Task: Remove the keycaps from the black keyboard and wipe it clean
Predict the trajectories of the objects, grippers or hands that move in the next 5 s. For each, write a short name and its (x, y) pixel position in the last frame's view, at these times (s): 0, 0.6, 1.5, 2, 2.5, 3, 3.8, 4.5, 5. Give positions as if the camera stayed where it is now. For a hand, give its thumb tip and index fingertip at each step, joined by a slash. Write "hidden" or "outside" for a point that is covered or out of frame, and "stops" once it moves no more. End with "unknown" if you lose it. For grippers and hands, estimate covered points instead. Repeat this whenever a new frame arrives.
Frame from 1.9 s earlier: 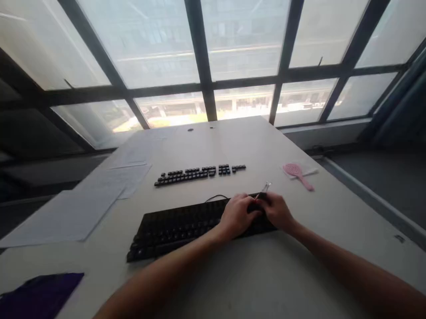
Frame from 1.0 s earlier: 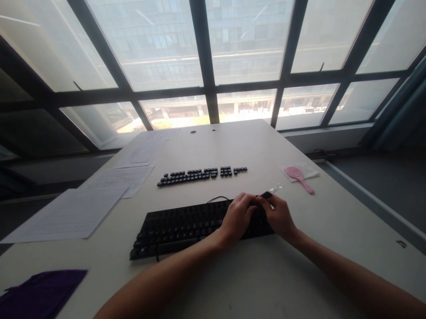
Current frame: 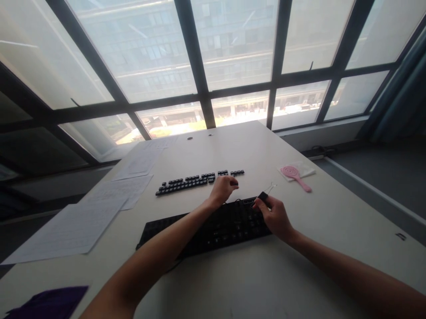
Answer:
small black keycap: (236, 186) (237, 175) (235, 175) (235, 175) (235, 175) (235, 175) hidden hidden hidden
small black keycap: hidden hidden hidden hidden hidden (252, 205) (240, 181) (241, 179) (242, 173)
left hand: (238, 187)/(239, 185) (238, 176)/(239, 176) (251, 206)/(258, 204) (251, 207)/(257, 207) (259, 210)/(259, 206) (254, 207)/(257, 202) (241, 184)/(244, 181) (242, 181)/(243, 182) (242, 176)/(242, 176)

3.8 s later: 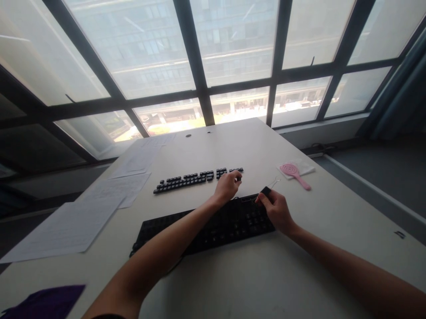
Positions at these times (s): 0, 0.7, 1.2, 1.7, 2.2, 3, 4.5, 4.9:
black keycap puller with metal prongs: (266, 191) (266, 191) (265, 191) (266, 191) (266, 192) (217, 210) (179, 216) (179, 216)
small black keycap: (239, 180) (240, 177) (241, 171) (240, 172) (238, 172) (220, 184) hidden hidden
wide black keycap: hidden hidden hidden hidden hidden (134, 250) (145, 250) (142, 253)
left hand: (240, 182)/(243, 179) (241, 179)/(242, 180) (241, 174)/(241, 174) (239, 173)/(240, 171) (238, 171)/(238, 169) (137, 251)/(143, 245) (144, 252)/(151, 250) (144, 252)/(148, 250)
right hand: (260, 194)/(258, 202) (259, 194)/(258, 202) (259, 194)/(258, 202) (259, 194)/(258, 202) (259, 194)/(258, 202) (209, 219)/(214, 223) (173, 224)/(178, 230) (173, 224)/(178, 230)

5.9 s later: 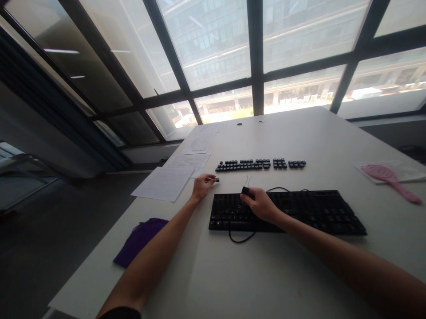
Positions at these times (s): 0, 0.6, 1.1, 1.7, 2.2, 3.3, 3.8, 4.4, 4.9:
black keycap puller with metal prongs: (246, 191) (245, 191) (246, 190) (224, 195) (218, 200) (227, 200) (228, 201) (228, 199) (228, 196)
left hand: (217, 179)/(216, 178) (217, 172)/(218, 172) (217, 173)/(217, 171) (215, 200)/(220, 199) (214, 209)/(221, 210) (224, 213)/(224, 208) (223, 213)/(223, 206) (222, 213)/(225, 207) (220, 211)/(222, 203)
right hand: (241, 196)/(245, 202) (241, 196)/(245, 202) (242, 195)/(245, 202) (221, 200)/(224, 205) (218, 205)/(220, 212) (224, 204)/(223, 208) (222, 205)/(220, 207) (223, 204)/(222, 208) (222, 201)/(223, 206)

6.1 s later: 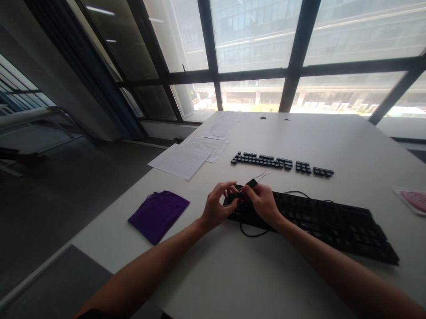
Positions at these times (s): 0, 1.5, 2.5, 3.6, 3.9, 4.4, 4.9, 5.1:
black keycap puller with metal prongs: (252, 183) (249, 185) (247, 187) (248, 186) (263, 180) stops
small black keycap: hidden hidden hidden (238, 192) (232, 186) (240, 168) (241, 165) (240, 163)
left hand: (236, 198)/(236, 183) (240, 200)/(239, 189) (240, 200)/(237, 188) (237, 195)/(237, 190) (232, 188)/(231, 183) (239, 170)/(239, 168) (239, 167)/(239, 165) (238, 165)/(239, 163)
right hand: (243, 185)/(243, 193) (241, 189)/(240, 197) (239, 192)/(237, 198) (240, 190)/(240, 199) (255, 179)/(251, 188) stops

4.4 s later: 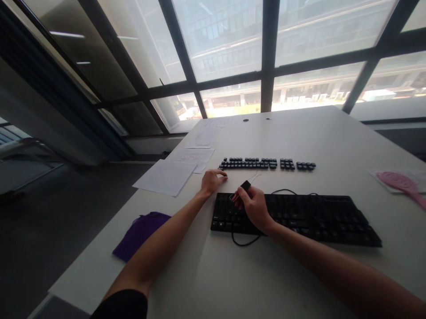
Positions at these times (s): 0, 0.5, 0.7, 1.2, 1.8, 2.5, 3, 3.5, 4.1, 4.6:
black keycap puller with metal prongs: (246, 185) (244, 186) (243, 186) (244, 186) (245, 186) (245, 183) (232, 197) (230, 205) (237, 196) (238, 194)
left hand: (227, 177)/(227, 175) (226, 174)/(227, 172) (225, 172)/(226, 170) (223, 171)/(224, 166) (217, 171)/(215, 166) (219, 171)/(215, 166) (226, 206)/(231, 202) (227, 214)/(232, 213) (231, 211)/(231, 204) (229, 211)/(235, 207)
right hand: (238, 187)/(237, 196) (237, 188)/(235, 198) (236, 187)/(235, 198) (236, 188)/(235, 198) (237, 188)/(236, 197) (238, 188)/(240, 191) (230, 203)/(233, 207) (230, 212)/(229, 218) (232, 200)/(235, 206) (233, 198)/(235, 204)

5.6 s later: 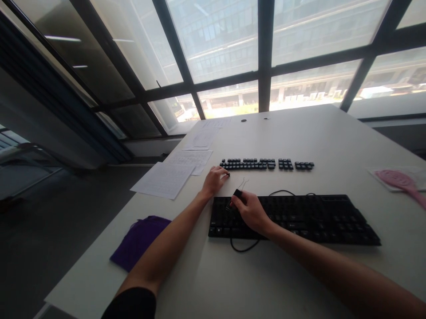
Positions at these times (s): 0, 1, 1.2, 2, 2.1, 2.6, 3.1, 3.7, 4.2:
black keycap puller with metal prongs: (238, 193) (242, 188) (235, 197) (232, 199) (232, 199) (237, 205) (241, 205) (243, 204) (243, 196)
left hand: (227, 176)/(229, 175) (223, 176)/(227, 174) (227, 198)/(232, 199) (229, 205)/(231, 209) (229, 204)/(231, 209) (234, 222)/(236, 220) (235, 215)/(235, 208) (233, 215)/(234, 202) (231, 211)/(233, 200)
right hand: (233, 197)/(233, 205) (237, 193)/(240, 200) (233, 203)/(234, 209) (231, 206)/(235, 213) (231, 207)/(234, 214) (235, 212)/(236, 218) (236, 208)/(233, 211) (236, 207)/(232, 210) (238, 200)/(238, 206)

